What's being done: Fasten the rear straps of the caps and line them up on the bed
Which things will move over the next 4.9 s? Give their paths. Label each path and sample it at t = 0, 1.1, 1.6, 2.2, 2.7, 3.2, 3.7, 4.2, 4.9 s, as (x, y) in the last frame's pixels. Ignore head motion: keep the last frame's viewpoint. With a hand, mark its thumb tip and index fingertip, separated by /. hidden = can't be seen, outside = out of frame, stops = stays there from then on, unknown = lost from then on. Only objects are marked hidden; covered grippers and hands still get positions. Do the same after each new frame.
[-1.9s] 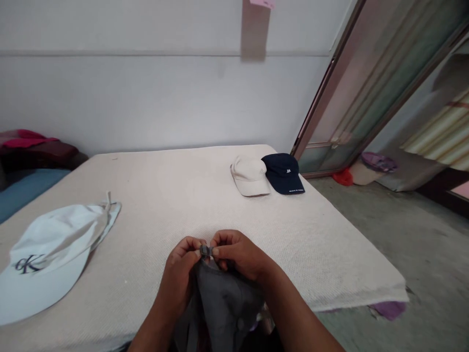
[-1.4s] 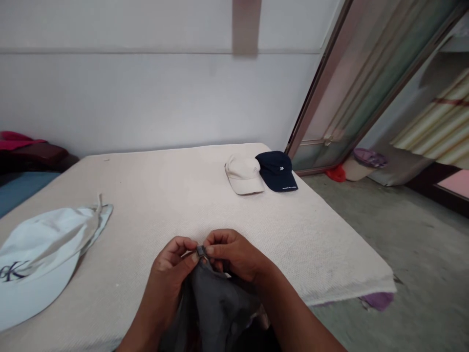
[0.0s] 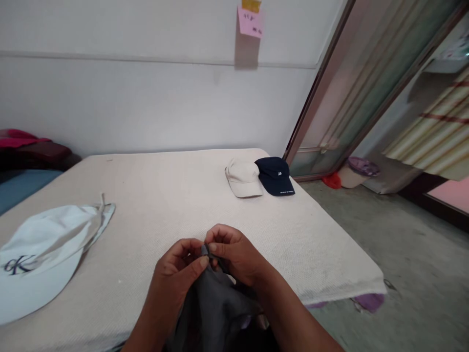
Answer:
left hand: (209, 255)/(205, 249) (201, 255)/(197, 261) (203, 253)/(199, 259) (201, 259)/(198, 264) (201, 262)/(198, 268) (200, 262)/(203, 266) (203, 258)/(203, 265) (198, 255)/(201, 261) (199, 259)/(196, 266)
right hand: (210, 248)/(210, 243) (204, 262)/(198, 249) (204, 263)/(198, 253) (204, 265)/(199, 255) (203, 267)/(197, 257) (204, 269)/(200, 260) (203, 268)/(200, 256) (209, 256)/(206, 251) (209, 250)/(211, 248)

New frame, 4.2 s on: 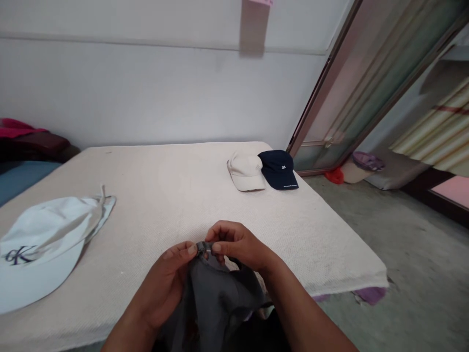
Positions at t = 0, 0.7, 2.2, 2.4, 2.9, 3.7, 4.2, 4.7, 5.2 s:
gray baseball cap: (221, 304) (223, 303) (220, 308) (220, 308) (221, 307) (218, 307) (219, 311) (217, 322) outside
left hand: (200, 248)/(204, 254) (202, 252)/(199, 259) (210, 252)/(203, 251) (210, 252)/(204, 252) (209, 254)/(207, 255) (207, 253)/(201, 250) (211, 262)/(210, 252) (209, 277)/(206, 267) (210, 317)/(204, 317)
right hand: (213, 249)/(210, 244) (212, 243)/(214, 241) (218, 254)/(213, 252) (219, 256)/(216, 255) (220, 257)/(218, 252) (212, 261)/(211, 253) (216, 260)/(215, 257) (217, 269)/(218, 263) (215, 311)/(225, 299)

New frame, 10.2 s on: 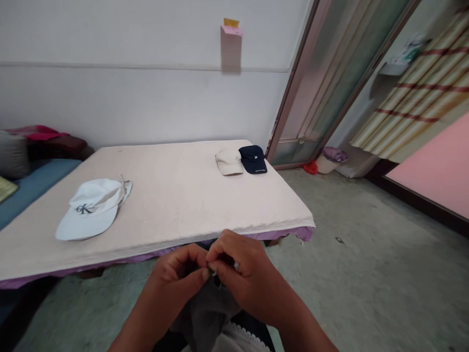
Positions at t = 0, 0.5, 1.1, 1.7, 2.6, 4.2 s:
gray baseball cap: (205, 315) (203, 312) (202, 309) (205, 309) (206, 312) (213, 294)
left hand: (212, 267)/(207, 272) (210, 266)/(204, 268) (209, 269)/(201, 270) (207, 271)/(200, 271) (204, 261)/(201, 274) (208, 261)/(206, 275)
right hand: (217, 262)/(212, 268) (221, 272)/(204, 268) (216, 274)/(205, 269) (216, 271)/(210, 263) (211, 271)/(206, 265) (218, 273)/(211, 267)

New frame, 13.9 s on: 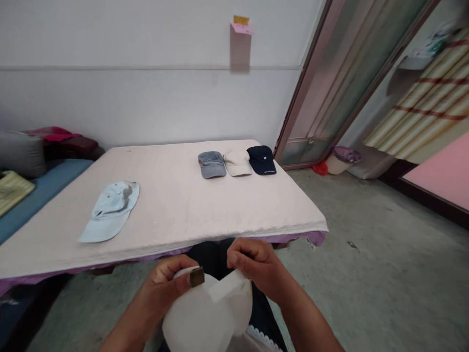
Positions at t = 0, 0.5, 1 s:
left hand: (199, 270)/(197, 272) (194, 272)/(192, 272) (189, 272)/(188, 276)
right hand: (228, 255)/(230, 270) (224, 299)/(224, 297) (232, 256)/(231, 253)

